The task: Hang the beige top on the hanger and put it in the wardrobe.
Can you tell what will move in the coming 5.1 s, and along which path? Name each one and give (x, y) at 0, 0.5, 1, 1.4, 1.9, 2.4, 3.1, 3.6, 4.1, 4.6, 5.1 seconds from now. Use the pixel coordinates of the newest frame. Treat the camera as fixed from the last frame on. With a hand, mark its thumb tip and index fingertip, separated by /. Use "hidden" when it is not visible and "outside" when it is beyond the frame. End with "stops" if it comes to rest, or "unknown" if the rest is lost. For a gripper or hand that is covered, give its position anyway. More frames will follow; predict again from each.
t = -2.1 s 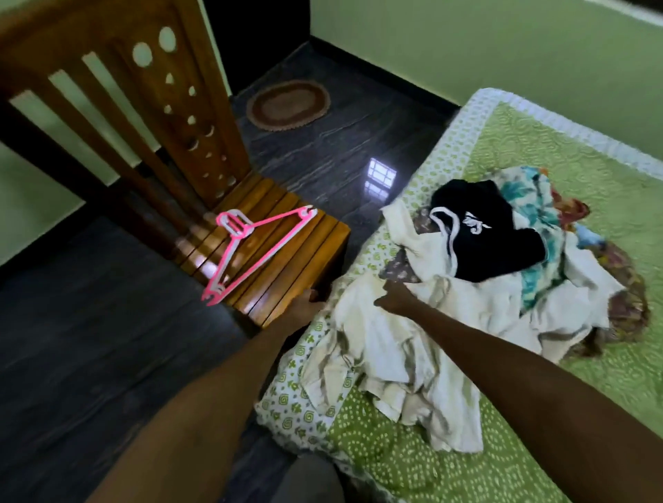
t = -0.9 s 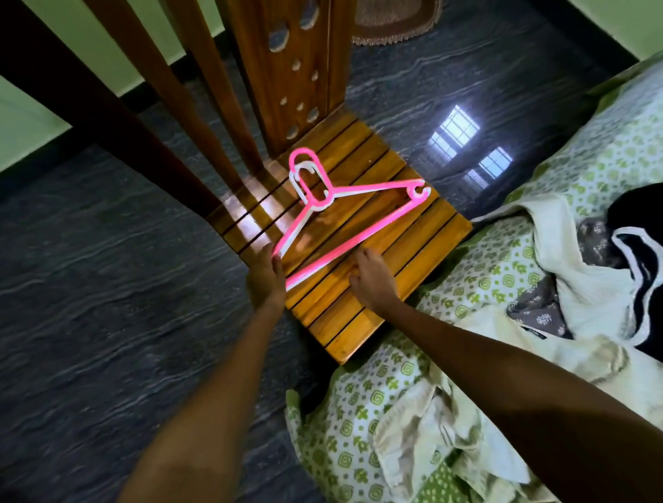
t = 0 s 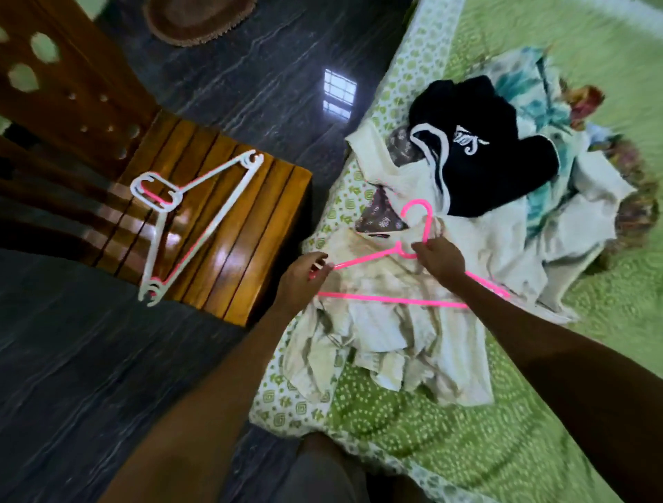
pink plastic hanger: (412, 270) (492, 296) (486, 268) (466, 267) (442, 266) (479, 323) (580, 392) (513, 353) (517, 334) (613, 308) outside
beige striped top: (388, 327) (387, 317) (386, 315) (390, 316) (397, 324) (415, 329) (421, 370) (394, 333) (413, 312) (426, 319) (493, 284)
left hand: (333, 264)/(326, 258) (352, 253)/(353, 244) (357, 240)/(353, 237) (359, 253)/(347, 242) (407, 269)/(409, 246) (463, 296)/(453, 297) (570, 305)/(498, 309) (511, 285)/(435, 310) (512, 276)/(430, 292) (635, 235)/(539, 267) outside/(586, 223)
right hand: (418, 245)/(422, 266) (511, 279)/(505, 296) (489, 250)/(494, 272) (471, 247)/(479, 268) (424, 243)/(432, 261) (463, 301)/(441, 293) (542, 334)/(500, 312) (516, 288)/(526, 292) (628, 293)/(636, 245) (570, 391)/(569, 328) outside

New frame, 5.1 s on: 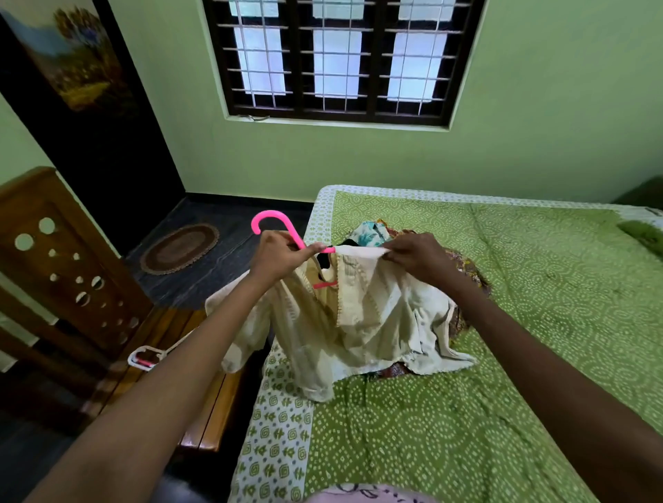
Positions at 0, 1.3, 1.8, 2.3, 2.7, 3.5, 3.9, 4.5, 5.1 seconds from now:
pink plastic hanger: (309, 259) (357, 232) (370, 229) (364, 210) (372, 202) (406, 194) (423, 201) (566, 263) outside
beige striped top: (331, 311) (364, 314) (360, 315) (358, 303) (374, 295) (405, 289) (409, 304) (489, 372) outside
left hand: (320, 244)/(299, 259) (311, 231)/(309, 225) (310, 228)/(304, 226) (307, 212)/(303, 210) (316, 210)/(310, 212) (344, 203)/(338, 197) (342, 202)/(346, 192) (464, 238)/(470, 228) outside
right hand: (388, 256)/(387, 248) (419, 252)/(419, 242) (427, 250)/(426, 239) (451, 228)/(454, 219) (455, 225)/(456, 227) (494, 215)/(498, 206) (526, 226)/(525, 212) outside unknown

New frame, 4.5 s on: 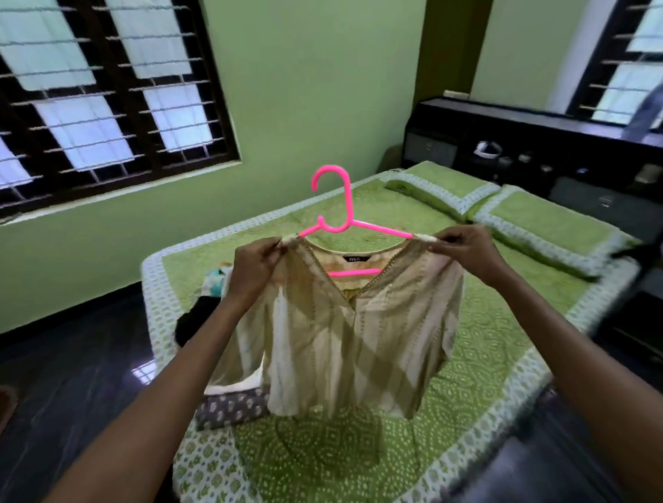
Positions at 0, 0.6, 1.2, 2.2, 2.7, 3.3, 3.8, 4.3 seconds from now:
pink plastic hanger: (347, 235) (544, 212) outside outside outside outside hidden hidden
beige striped top: (347, 332) (549, 324) outside outside outside outside outside hidden
left hand: (281, 251)/(282, 241) (473, 212)/(470, 202) (631, 196)/(630, 189) outside outside outside unknown
right hand: (433, 249)/(434, 240) outside outside outside outside outside unknown

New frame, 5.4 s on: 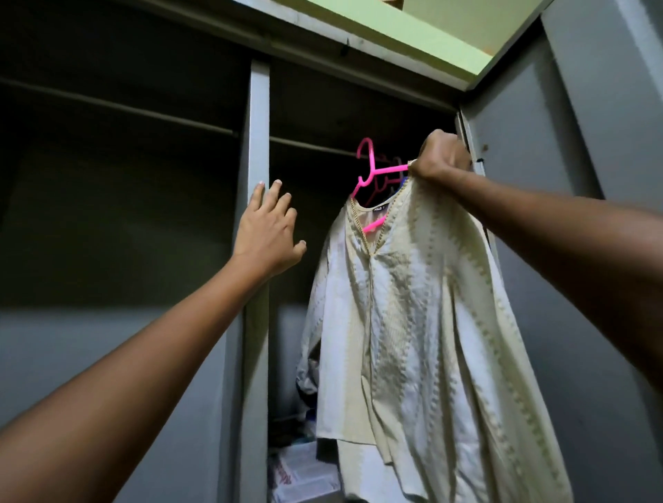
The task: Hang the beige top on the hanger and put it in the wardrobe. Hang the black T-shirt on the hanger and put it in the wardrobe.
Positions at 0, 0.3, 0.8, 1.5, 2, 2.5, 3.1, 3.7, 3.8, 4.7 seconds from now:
beige striped top: (414, 342) (406, 318) (404, 321) (406, 325) (393, 327) (390, 311) (404, 321) outside outside hidden
left hand: (310, 235)/(292, 206) (310, 238)/(286, 217) (309, 240)/(286, 225) (310, 242)/(287, 235) (421, 447)/(392, 440) (388, 431)/(384, 420) (470, 493)/(435, 420) outside outside unknown
right hand: (419, 162)/(425, 155) (411, 152)/(413, 149) (410, 172)/(411, 167) (413, 209)/(426, 204) (426, 393)/(445, 379) (433, 401)/(433, 397) (444, 434)/(449, 447) outside outside unknown

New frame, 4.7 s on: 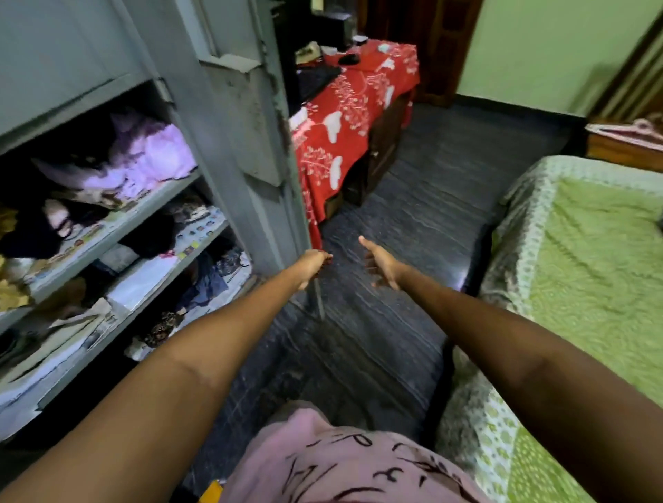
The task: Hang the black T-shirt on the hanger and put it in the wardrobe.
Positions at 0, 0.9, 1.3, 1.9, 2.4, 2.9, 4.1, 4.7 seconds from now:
black printed T-shirt: hidden outside outside outside outside outside outside (654, 152)
left hand: (325, 256)/(329, 260) (526, 169)/(514, 175) (571, 141)/(557, 148) (640, 123)/(630, 131) outside outside outside outside
right hand: (356, 237)/(355, 254) (567, 165)/(559, 187) (623, 139)/(615, 164) outside outside outside outside outside

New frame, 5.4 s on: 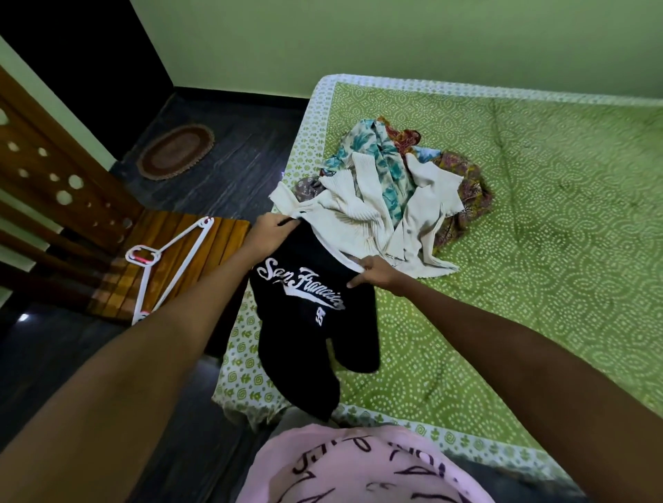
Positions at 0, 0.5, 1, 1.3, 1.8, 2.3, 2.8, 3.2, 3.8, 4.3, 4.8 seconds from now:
black printed T-shirt: (311, 306) (324, 293) (332, 347) (329, 338) (322, 329) (324, 334) stops
white plastic hanger: (168, 263) (168, 263) (168, 263) (168, 263) (168, 263) (168, 263) (169, 265) (182, 269) (266, 276) (331, 293) (355, 279)
left hand: (296, 219)/(279, 232) (286, 240)/(277, 267) (282, 297)/(274, 309) (271, 303)/(265, 302) (266, 261)/(263, 259) (172, 299)/(165, 298) (162, 307)/(160, 303) (173, 308)/(170, 303) (235, 280)/(242, 293) (307, 280)/(288, 290) (299, 269)/(299, 259)
right hand: (349, 289)/(358, 285) (371, 287)/(381, 291) (374, 307)/(384, 308) (370, 295)/(372, 290) (320, 272)/(333, 255) (200, 286)/(203, 285) (173, 285)/(178, 287) (185, 268)/(178, 269) (275, 268)/(270, 274) (323, 284)/(332, 273) (351, 265)/(353, 270)

